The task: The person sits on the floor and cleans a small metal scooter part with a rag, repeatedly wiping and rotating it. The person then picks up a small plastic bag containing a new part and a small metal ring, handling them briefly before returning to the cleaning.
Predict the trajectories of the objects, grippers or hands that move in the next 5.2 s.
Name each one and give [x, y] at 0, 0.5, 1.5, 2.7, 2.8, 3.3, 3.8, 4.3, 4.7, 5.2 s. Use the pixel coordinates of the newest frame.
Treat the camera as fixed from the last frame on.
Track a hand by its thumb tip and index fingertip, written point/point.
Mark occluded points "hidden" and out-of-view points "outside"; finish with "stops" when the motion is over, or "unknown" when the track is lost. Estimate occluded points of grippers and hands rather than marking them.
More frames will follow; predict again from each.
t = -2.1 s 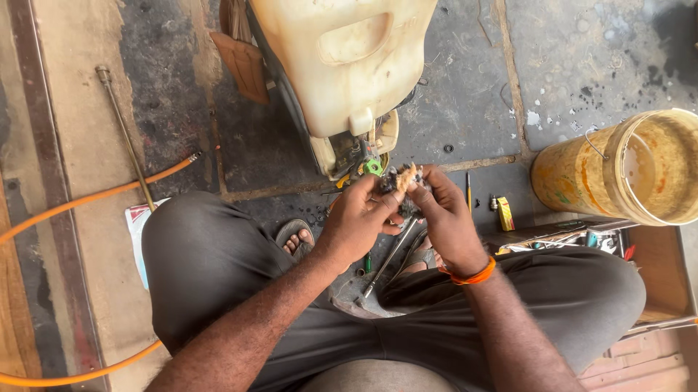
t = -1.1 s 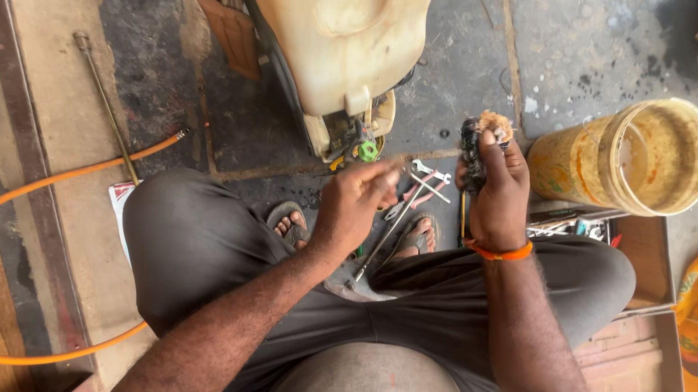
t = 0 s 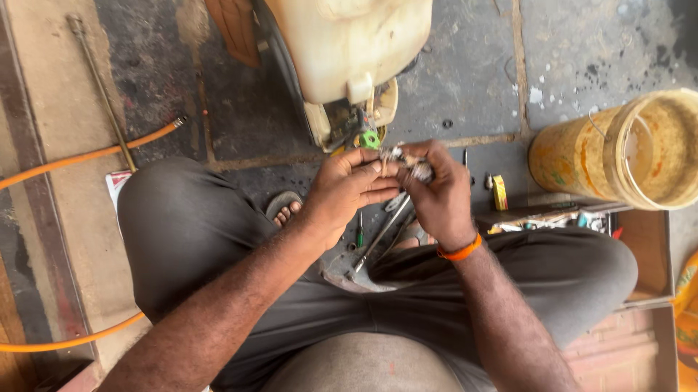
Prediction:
dirty crumpled rag: [416, 169] [423, 152] [396, 198] hidden hidden hidden [437, 182] [452, 151] [429, 172] [456, 175]
left hand: [379, 164]/[390, 164] [382, 159]/[392, 150] [337, 115]/[318, 91] [325, 123]/[333, 117] [330, 128]/[335, 121] [384, 147]/[374, 140] [403, 174]/[410, 173] [408, 179]/[407, 168] [410, 183]/[409, 170] [426, 194]/[427, 180]
right hand: [393, 166]/[402, 153] [427, 149]/[422, 144] [384, 188]/[386, 186] [346, 246]/[345, 238] [347, 248]/[347, 239] [363, 179]/[361, 149] [413, 195]/[426, 161] [470, 158]/[470, 124] [418, 181]/[421, 145] [447, 160]/[445, 161]

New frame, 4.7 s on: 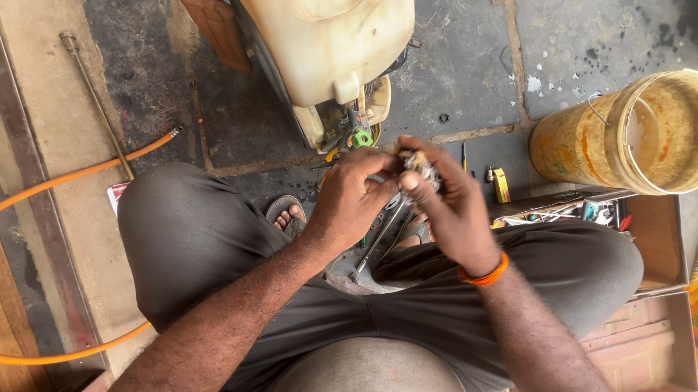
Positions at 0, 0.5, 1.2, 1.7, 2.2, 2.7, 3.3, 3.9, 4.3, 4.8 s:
dirty crumpled rag: [419, 169] [447, 170] [428, 175] [386, 227] [409, 157] [405, 186] [416, 189] [431, 153] [399, 177] [424, 189]
small brass ring: hidden hidden hidden [423, 175] [401, 182] [381, 189] [389, 179] [396, 168] stops
left hand: [401, 181]/[400, 168] [418, 192]/[418, 178] [408, 196]/[413, 173] [415, 190]/[421, 180] [355, 128]/[402, 162] [362, 139]/[396, 191] [385, 161]/[411, 195] [374, 145]/[406, 177] [401, 175]/[410, 179] [410, 176]/[420, 187]
right hand: [408, 178]/[410, 142] [437, 156]/[436, 157] [418, 177]/[404, 165] [389, 197]/[375, 198] [402, 197]/[410, 144] [390, 214]/[384, 173] [400, 184]/[403, 169] [436, 159]/[425, 138] [395, 194]/[394, 152] [401, 188]/[427, 174]

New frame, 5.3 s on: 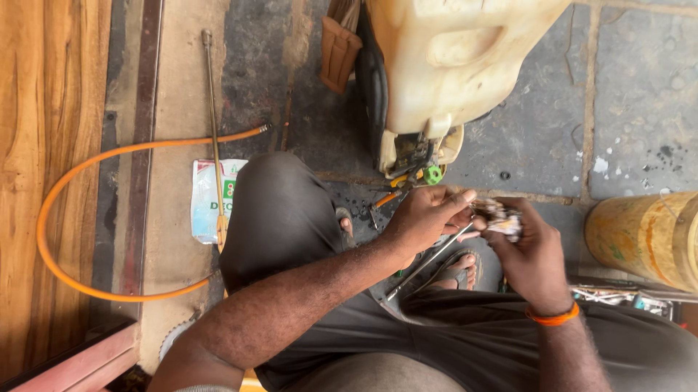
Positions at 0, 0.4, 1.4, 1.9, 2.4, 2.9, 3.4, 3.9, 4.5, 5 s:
dirty crumpled rag: [498, 219] [496, 194] [540, 210] [515, 217] [468, 220] [460, 234] [500, 275] [479, 255] [479, 244] [467, 247]
small brass ring: [472, 207] [462, 203] [438, 195] [460, 194] [456, 205] [452, 217] [461, 215] [470, 214] [486, 216] [472, 212]
left hand: [470, 195]/[465, 214] [493, 228]/[492, 190] [442, 177]/[457, 188] [459, 189]/[469, 191] [462, 197]/[457, 221] [461, 203]/[450, 220] [495, 254]/[501, 231] [475, 220]/[471, 222] [483, 222]/[481, 206] [474, 221]/[470, 216]
right hand: [480, 226]/[491, 207] [530, 203]/[508, 174] [569, 206]/[542, 188] [534, 214]/[523, 193] [476, 238]/[477, 210] [457, 249]/[461, 215] [517, 264]/[479, 239] [473, 265]/[473, 227] [486, 261]/[488, 223] [470, 259]/[472, 221]

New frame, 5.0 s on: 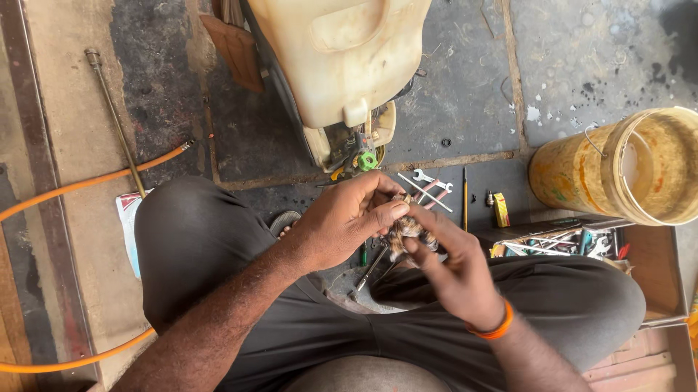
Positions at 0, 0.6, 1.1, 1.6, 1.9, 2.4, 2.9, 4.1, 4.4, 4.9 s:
dirty crumpled rag: [406, 234] [421, 215] [441, 248] [472, 224] [469, 215] [455, 202] [422, 210] [408, 218] [414, 229] [413, 205]
small brass ring: [401, 199] [410, 202] [411, 204] [411, 188] [403, 188] [400, 191] hidden hidden hidden hidden
left hand: [403, 208]/[402, 202] [408, 208]/[411, 204] [409, 216]/[421, 200] [396, 182]/[421, 187] [396, 181]/[403, 190] [396, 181]/[398, 199] [408, 197]/[417, 205] [395, 188]/[402, 200] [405, 199]/[408, 216] [395, 179]/[397, 191]
right hand: [411, 246]/[406, 206] [427, 244]/[415, 209] [459, 235]/[418, 220] [490, 205]/[469, 200] [486, 180]/[460, 178] [457, 203]/[457, 182] [407, 221]/[418, 193] [411, 227]/[412, 195] [411, 237]/[409, 223] [405, 218]/[423, 188]

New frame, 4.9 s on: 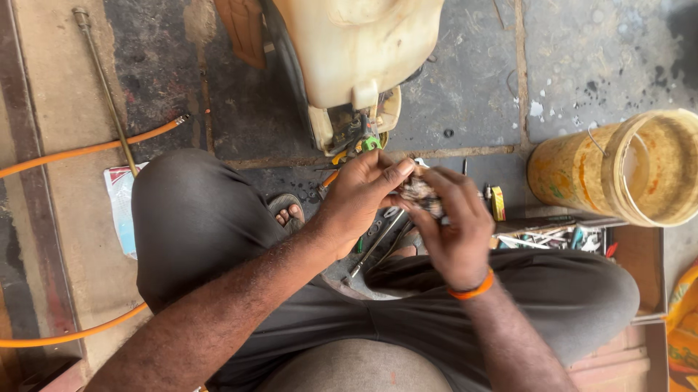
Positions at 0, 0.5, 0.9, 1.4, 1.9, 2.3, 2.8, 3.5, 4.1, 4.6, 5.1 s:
dirty crumpled rag: [421, 193] [468, 205] [444, 201] [431, 209] hidden hidden hidden [389, 193] [442, 217] stops
small brass ring: hidden hidden hidden [405, 187] [372, 198] hidden hidden hidden hidden hidden hidden
left hand: [404, 165]/[404, 177] [400, 165]/[392, 163] [402, 170]/[410, 169] [403, 184]/[407, 173] [380, 133]/[374, 125] [377, 132]/[374, 129] [392, 146]/[383, 141] [384, 168]/[377, 173] [372, 136]/[387, 149] [352, 128]/[364, 140] [412, 167]/[414, 156]
right hand: [411, 205]/[432, 176] [482, 177]/[466, 178] [449, 180]/[441, 177] [414, 195]/[411, 186] [365, 204]/[368, 200] [330, 197]/[338, 191] [361, 157]/[356, 149] [394, 183]/[393, 164] [334, 226]/[332, 226] [317, 224]/[309, 216] [455, 200]/[447, 170]

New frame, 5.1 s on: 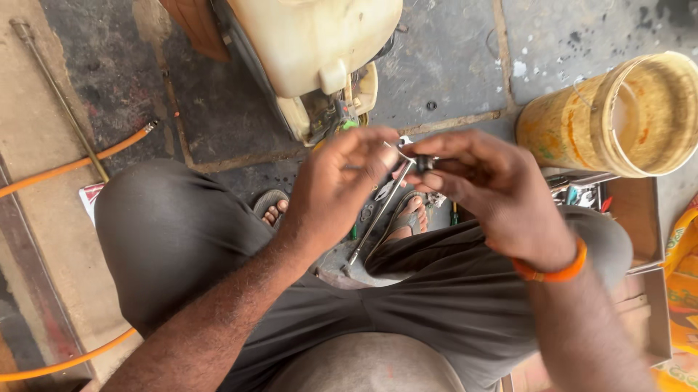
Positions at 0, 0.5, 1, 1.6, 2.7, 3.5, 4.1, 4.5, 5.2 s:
small dark cylindrical part: [423, 164] [396, 180] [389, 176] [393, 173] [460, 166] hidden hidden [429, 176] [428, 178]
left hand: [389, 153]/[391, 140] [394, 187]/[388, 177] [392, 183]/[380, 174] [386, 179]/[383, 174] [417, 140]/[408, 116] [374, 133]/[429, 155] [356, 126]/[424, 150] [408, 165]/[426, 166] [414, 180]/[423, 171]
right hand: [437, 183]/[425, 152] [399, 195]/[396, 166] [395, 195]/[393, 166] [397, 187]/[396, 164] [470, 168]/[464, 153] [423, 183]/[427, 171] [395, 213]/[395, 185] [432, 188]/[438, 165] [437, 191]/[438, 173]

